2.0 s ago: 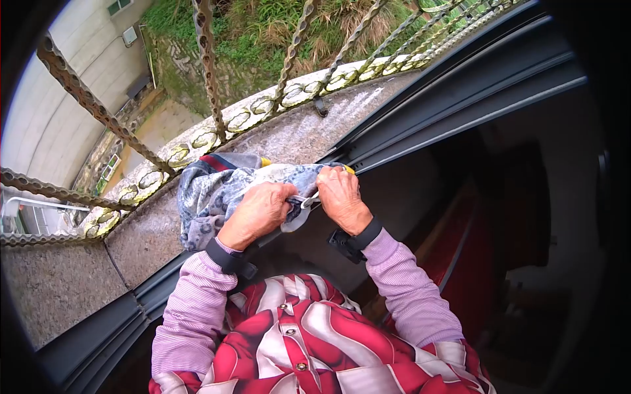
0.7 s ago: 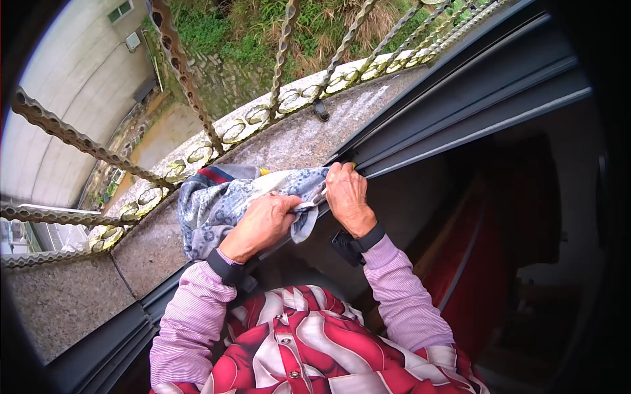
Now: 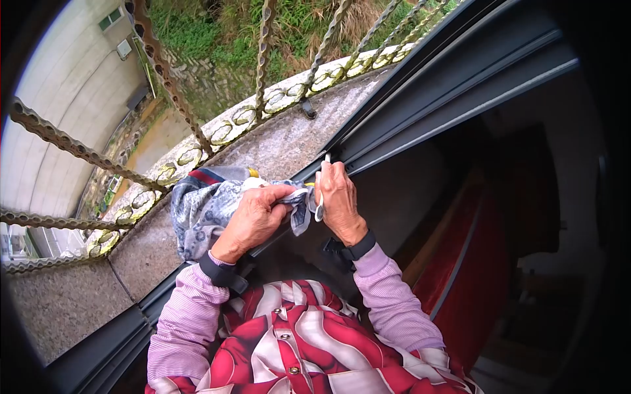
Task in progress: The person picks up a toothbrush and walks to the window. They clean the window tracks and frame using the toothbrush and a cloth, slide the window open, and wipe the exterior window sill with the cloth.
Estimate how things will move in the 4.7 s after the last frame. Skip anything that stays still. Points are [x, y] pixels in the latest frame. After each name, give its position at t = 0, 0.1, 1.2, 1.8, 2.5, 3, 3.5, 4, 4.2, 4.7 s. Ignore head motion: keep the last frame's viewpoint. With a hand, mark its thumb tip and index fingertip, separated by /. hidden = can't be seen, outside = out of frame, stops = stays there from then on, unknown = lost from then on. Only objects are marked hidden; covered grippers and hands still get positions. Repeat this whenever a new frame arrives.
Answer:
blue-grey patterned cloth: [229, 204] [228, 204] [257, 183] [262, 187] [233, 207] [199, 243] [269, 219] [273, 212] [271, 210] [257, 210]
white toothbrush: [321, 191] [319, 189] [372, 219] [340, 201] [265, 258] [224, 231] [352, 163] [376, 210] [347, 204] [319, 181]
left hand: [288, 209]/[296, 195] [291, 206]/[300, 190] [294, 210]/[303, 192] [265, 211]/[266, 204] [246, 270]/[223, 199] [119, 244]/[84, 232] [316, 154]/[318, 151] [294, 159]/[295, 163] [294, 161]/[296, 147] [252, 232]/[245, 189]
right hand: [319, 176]/[324, 169] [318, 172]/[323, 168] [364, 203]/[366, 192] [328, 185]/[328, 182] [260, 233]/[243, 210] [229, 233]/[234, 223] [351, 163]/[357, 155] [360, 188]/[358, 190] [335, 190]/[337, 183] [310, 170]/[318, 174]

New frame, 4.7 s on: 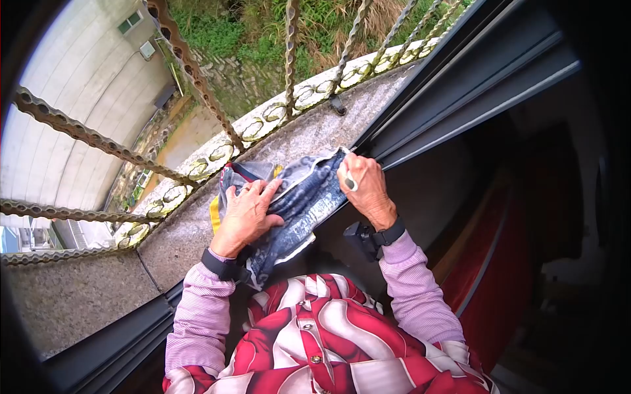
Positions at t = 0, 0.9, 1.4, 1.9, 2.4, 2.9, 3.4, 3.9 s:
blue-grey patterned cloth: [288, 205] [224, 247] [289, 201] [236, 246] [310, 192] [214, 206] [151, 245] [152, 263]
white toothbrush: [349, 177] [286, 238] [342, 192] [277, 244] [339, 194] [293, 222] [227, 229] [209, 251]
left hand: [283, 226]/[276, 184] [195, 254]/[191, 230] [271, 210]/[277, 184] [198, 254]/[200, 226] [287, 187]/[300, 161] [182, 202]/[194, 170] [119, 245]/[112, 222] [129, 275]/[124, 255]
right hand: [340, 166]/[348, 170] [271, 232]/[273, 230] [338, 178]/[342, 179] [277, 228]/[282, 228] [341, 174]/[344, 173] [279, 217]/[285, 216] [206, 245]/[215, 253] [197, 264]/[204, 261]

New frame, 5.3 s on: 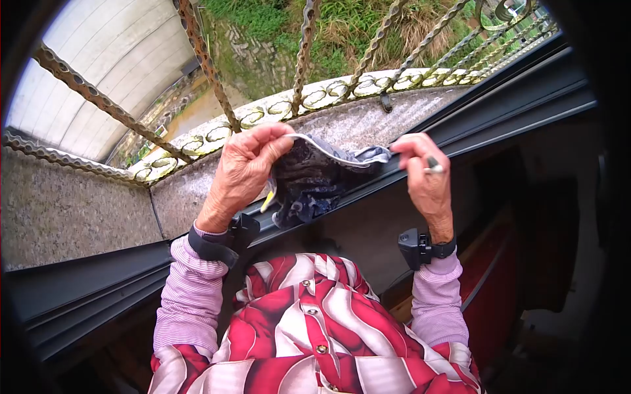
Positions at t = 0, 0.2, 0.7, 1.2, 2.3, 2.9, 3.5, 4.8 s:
blue-grey patterned cloth: [315, 175] [308, 150] [283, 139] [306, 164] [295, 68] [306, 161] [313, 156] [308, 131]
white toothbrush: [429, 169] [332, 197] [454, 160] [393, 91] outside [420, 132] [368, 179] [371, 155]
left hand: [288, 144]/[292, 140] [298, 94]/[306, 98] [171, 74]/[173, 71] [272, 116]/[284, 121] [222, 61]/[205, 54] [305, 213]/[319, 189] [304, 200]/[321, 185] [311, 107]/[324, 92]
right hand: [407, 160]/[397, 150] [323, 202]/[328, 181] [394, 144]/[397, 136] [336, 136]/[362, 109] outside [431, 118]/[411, 130] [362, 176]/[366, 174] [359, 156]/[365, 162]

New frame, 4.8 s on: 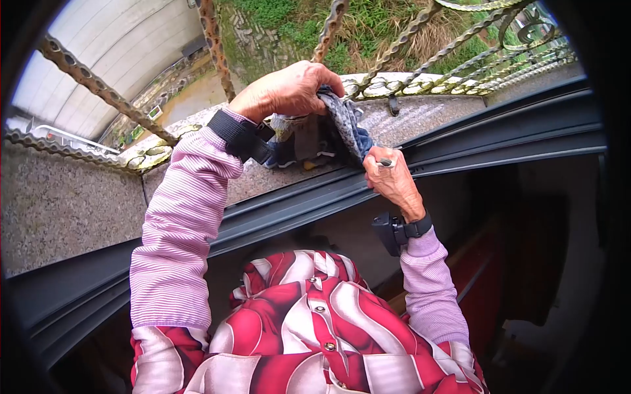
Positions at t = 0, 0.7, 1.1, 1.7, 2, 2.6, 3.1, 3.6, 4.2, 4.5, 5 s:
blue-grey patterned cloth: [317, 133] [238, 164] [228, 180] [289, 177] [319, 163] [367, 167] [346, 163] [342, 162] [348, 153] [418, 143] [354, 162]
white toothbrush: [380, 164] [245, 202] [191, 230] [305, 214] [358, 193] [430, 169] [406, 193] [396, 192] [406, 194] [451, 198] [399, 207]
left hand: [325, 108]/[340, 93] [184, 159]/[197, 137] [171, 195]/[181, 171] [279, 162]/[300, 144] [312, 146]/[330, 132] [374, 160]/[388, 146] [342, 201]/[350, 185] [336, 210]/[349, 193] [363, 182]/[350, 177] [427, 167]/[436, 159] [324, 191]/[353, 163]
right hand: [367, 163]/[372, 170] [222, 203]/[220, 215] [183, 236]/[187, 230] [294, 207]/[300, 206] [357, 189]/[360, 183] [422, 158]/[426, 165] [404, 179]/[404, 175] [385, 186]/[391, 187] [399, 182]/[400, 186] [447, 179]/[445, 176] [389, 190]/[388, 187]

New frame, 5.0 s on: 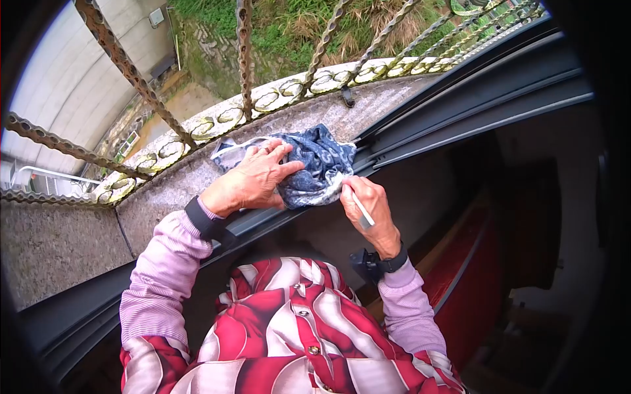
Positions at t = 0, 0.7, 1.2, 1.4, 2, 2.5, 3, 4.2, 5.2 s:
blue-grey patterned cloth: [304, 165] [278, 164] [199, 202] [184, 205] [180, 218] [176, 219] [199, 209] [321, 173] [192, 210]
white toothbrush: [358, 204] [300, 225] [221, 254] [191, 240] [217, 226] [181, 243] [234, 244] [382, 178] [214, 237]
left hand: [278, 200]/[302, 167] [247, 174]/[255, 154] [162, 233]/[156, 211] [142, 241]/[137, 219] [151, 241]/[143, 218] [151, 268]/[142, 248] [193, 262]/[187, 246] [332, 177]/[335, 163] [135, 236]/[134, 220]
right hand: [344, 187]/[344, 185] [290, 206]/[297, 204] [205, 261]/[208, 252] [184, 262]/[191, 254] [186, 240]/[193, 251] [172, 261]/[175, 262] [224, 251]/[225, 246] [364, 173]/[369, 176] [198, 252]/[208, 262]

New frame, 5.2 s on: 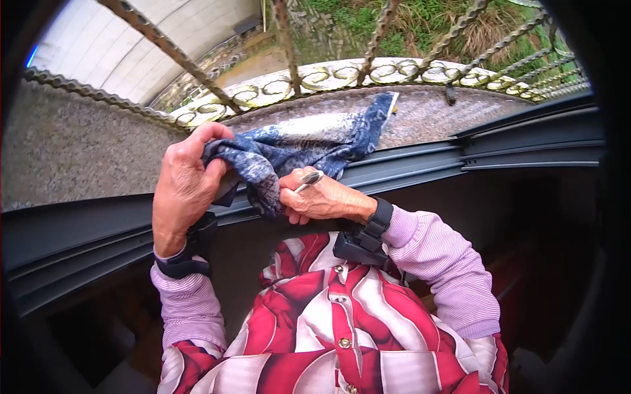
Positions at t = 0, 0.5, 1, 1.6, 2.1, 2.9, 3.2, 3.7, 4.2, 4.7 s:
blue-grey patterned cloth: [294, 150] [242, 139] [331, 144] [413, 132] [450, 115] [252, 140] [220, 154] [251, 138] [216, 158] [410, 115]
white toothbrush: [304, 185] [244, 167] [465, 168] [447, 172] [455, 153] [449, 155] [447, 155] [444, 156] [446, 156] [457, 156]
left hand: [223, 158]/[228, 141] [189, 153]/[187, 128] [298, 180]/[314, 145] [405, 141]/[413, 126] [444, 123]/[452, 115] [246, 141]/[236, 143] [219, 155]/[212, 160] [259, 160]/[250, 138] [229, 167]/[213, 171] [398, 136]/[404, 122]
right hand: [282, 196]/[288, 209] [202, 180]/[203, 187] [460, 149]/[444, 147] [444, 166]/[448, 156] [452, 146]/[458, 135] [450, 143]/[448, 134] [449, 142]/[446, 133] [445, 143]/[441, 135] [447, 143]/[443, 134] [457, 150]/[459, 140]

